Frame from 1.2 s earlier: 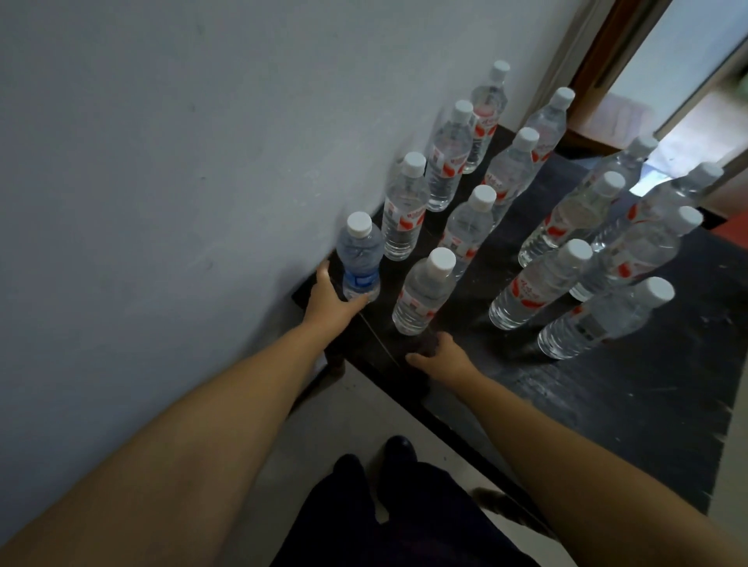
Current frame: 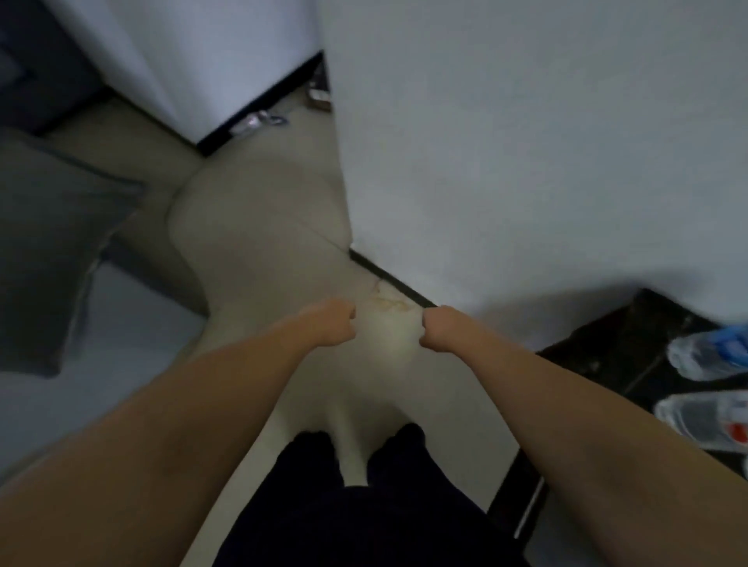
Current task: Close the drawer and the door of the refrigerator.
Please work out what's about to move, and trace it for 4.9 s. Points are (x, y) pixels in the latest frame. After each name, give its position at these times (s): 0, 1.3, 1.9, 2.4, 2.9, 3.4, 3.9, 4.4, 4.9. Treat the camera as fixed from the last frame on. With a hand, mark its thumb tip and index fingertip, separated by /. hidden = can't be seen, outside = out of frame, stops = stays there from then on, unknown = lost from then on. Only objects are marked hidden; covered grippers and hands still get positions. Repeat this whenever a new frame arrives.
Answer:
left hand: (353, 322)/(351, 310) outside outside unknown
right hand: (426, 334)/(430, 338) outside outside outside unknown

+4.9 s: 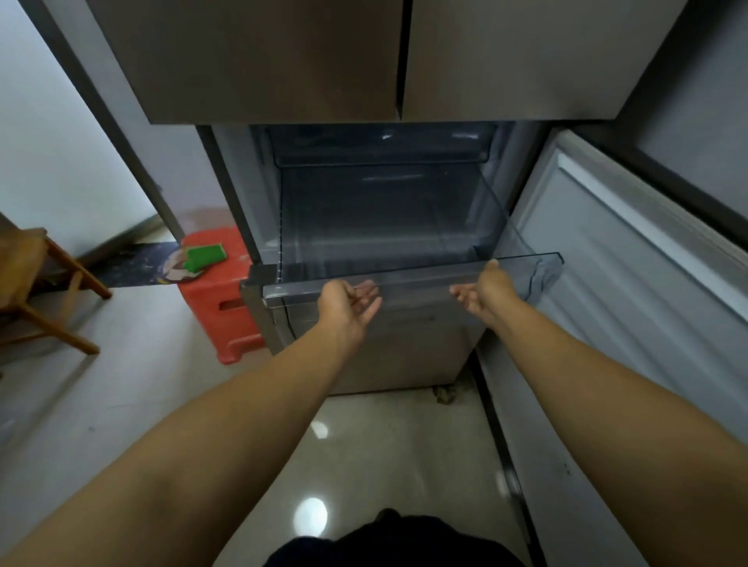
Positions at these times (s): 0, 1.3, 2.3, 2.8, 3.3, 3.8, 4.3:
clear plastic refrigerator drawer: (397, 246) (385, 225) (374, 199) (374, 199) (374, 199) (374, 199) hidden
refrigerator door with white lining: (649, 286) (649, 286) (681, 373) (630, 399) (469, 363) (406, 252) (385, 231)
left hand: (355, 300)/(367, 286) (334, 200)/(344, 179) outside (730, 268)/(725, 277) (472, 326)/(487, 266) (220, 273)/(263, 205) (257, 232)/(277, 189)
right hand: (489, 261)/(484, 275) (428, 183)/(420, 179) outside outside (497, 371)/(508, 324) (384, 286)/(377, 221) (369, 233)/(355, 171)

